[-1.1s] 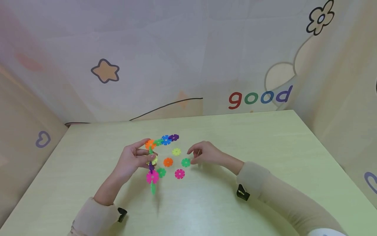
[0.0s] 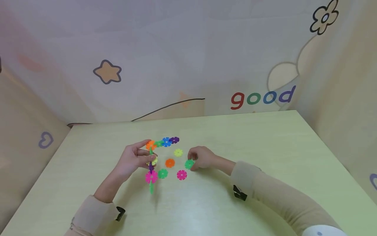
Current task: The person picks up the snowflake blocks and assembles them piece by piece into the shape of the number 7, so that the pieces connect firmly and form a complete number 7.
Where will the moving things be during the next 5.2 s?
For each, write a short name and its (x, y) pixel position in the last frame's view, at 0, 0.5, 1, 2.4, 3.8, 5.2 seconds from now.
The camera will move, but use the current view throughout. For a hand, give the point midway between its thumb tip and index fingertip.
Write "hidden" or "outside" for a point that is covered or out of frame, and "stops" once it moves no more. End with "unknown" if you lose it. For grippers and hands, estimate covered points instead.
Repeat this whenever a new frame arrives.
multicolored snowflake block assembly: (151, 152) (150, 154) (151, 158) (156, 166) (160, 180) (164, 192)
green snowflake block: (190, 165) (192, 166) (196, 161) (195, 154) (188, 160) (183, 163)
left hand: (158, 146) (157, 148) (157, 151) (163, 158) (171, 170) (178, 172)
right hand: (191, 162) (195, 161) (198, 158) (197, 151) (189, 156) (185, 159)

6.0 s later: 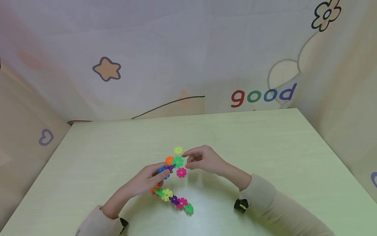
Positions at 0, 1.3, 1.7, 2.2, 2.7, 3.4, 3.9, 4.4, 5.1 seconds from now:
multicolored snowflake block assembly: (160, 191) (153, 192) (153, 192) (155, 192) (158, 192) (162, 192) (163, 193) (167, 193) (170, 194)
green snowflake block: (178, 162) (169, 161) (170, 161) (171, 161) (175, 161) (180, 162) (180, 162) (180, 163) (181, 165)
pink snowflake block: (181, 172) (181, 173) (182, 173) (183, 168) (189, 156) (189, 154) (186, 155) stops
right hand: (186, 159) (184, 169) (184, 170) (186, 163) (191, 153) (190, 150) (187, 151) stops

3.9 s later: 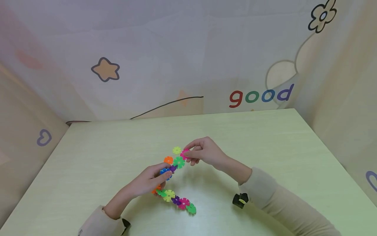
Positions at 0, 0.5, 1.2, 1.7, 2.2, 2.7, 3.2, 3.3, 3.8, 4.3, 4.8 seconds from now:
multicolored snowflake block assembly: (162, 193) (166, 193) (169, 194) (168, 194) (163, 193) (160, 194) (160, 193) (159, 193) (158, 192) (155, 194) (154, 192)
green snowflake block: (179, 162) (179, 163) (180, 165) (179, 166) (178, 166) (178, 166) (178, 166) (178, 166) (177, 165) (171, 168) (168, 169)
pink snowflake block: (185, 155) (185, 155) (185, 156) (184, 157) (185, 159) (185, 159) (186, 159) (186, 159) (184, 158) (178, 161) (175, 162)
left hand: (175, 171) (178, 172) (180, 169) (181, 166) (179, 163) (178, 162) (178, 162) (178, 162) (178, 161) (173, 163) (169, 164)
right hand: (186, 151) (185, 152) (186, 153) (185, 154) (185, 155) (185, 155) (187, 156) (186, 156) (185, 157) (189, 145) (182, 144)

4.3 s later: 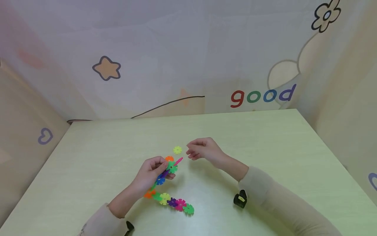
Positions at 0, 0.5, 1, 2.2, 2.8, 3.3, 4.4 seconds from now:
yellow snowflake block: (178, 150) (178, 150) (177, 150) (182, 148) (184, 150) (186, 151) (185, 155)
right hand: (190, 145) (182, 143) (179, 146) (185, 145) (186, 147) (187, 149) (187, 152)

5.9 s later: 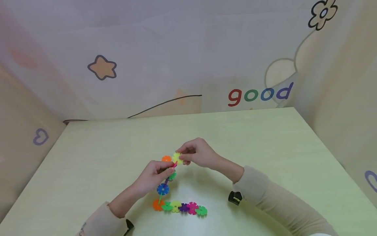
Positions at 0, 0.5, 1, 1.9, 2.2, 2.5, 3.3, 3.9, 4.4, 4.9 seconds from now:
multicolored snowflake block assembly: (161, 198) (161, 198) (154, 199) (150, 199) (151, 200) (152, 199) (153, 199) (153, 199) (152, 201) (146, 202)
green snowflake block: (172, 176) (168, 175) (157, 175) (152, 175) (154, 175) (157, 175) (159, 175) (158, 175) (156, 178) (154, 180)
pink snowflake block: (174, 165) (170, 165) (157, 165) (151, 165) (154, 165) (157, 166) (159, 166) (159, 167) (158, 169) (157, 172)
yellow snowflake block: (177, 159) (172, 157) (158, 157) (152, 157) (155, 157) (158, 158) (161, 158) (161, 159) (161, 161) (161, 164)
orange snowflake block: (166, 159) (166, 159) (166, 159) (168, 158) (168, 154) (168, 149) (161, 147) (160, 148) (159, 150) (163, 154)
left hand: (179, 165) (174, 165) (163, 164) (156, 164) (160, 164) (162, 165) (164, 164) (164, 163) stops
right hand: (180, 154) (179, 147) (173, 153) (172, 155) (173, 150) (173, 146) (167, 141) (166, 143) (165, 147) (169, 152)

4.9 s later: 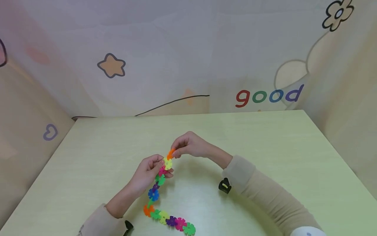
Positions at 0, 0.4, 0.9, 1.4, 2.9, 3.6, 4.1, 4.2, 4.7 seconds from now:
green snowflake block: (160, 180) (158, 180) (153, 181) stops
pink snowflake block: (163, 171) (161, 172) (156, 172) stops
yellow snowflake block: (167, 164) (167, 164) (160, 164) stops
orange snowflake block: (171, 154) (170, 156) (161, 155) (156, 154) (158, 153) (159, 154) stops
green snowflake block: (167, 169) (167, 169) (167, 169) (164, 169) (166, 145) (164, 145) stops
left hand: (171, 160) (170, 161) (161, 162) (157, 161) (159, 161) (160, 161) (160, 162) (160, 161) (162, 159)
right hand: (175, 152) (174, 154) (173, 155) (168, 164) (171, 143) (169, 143) stops

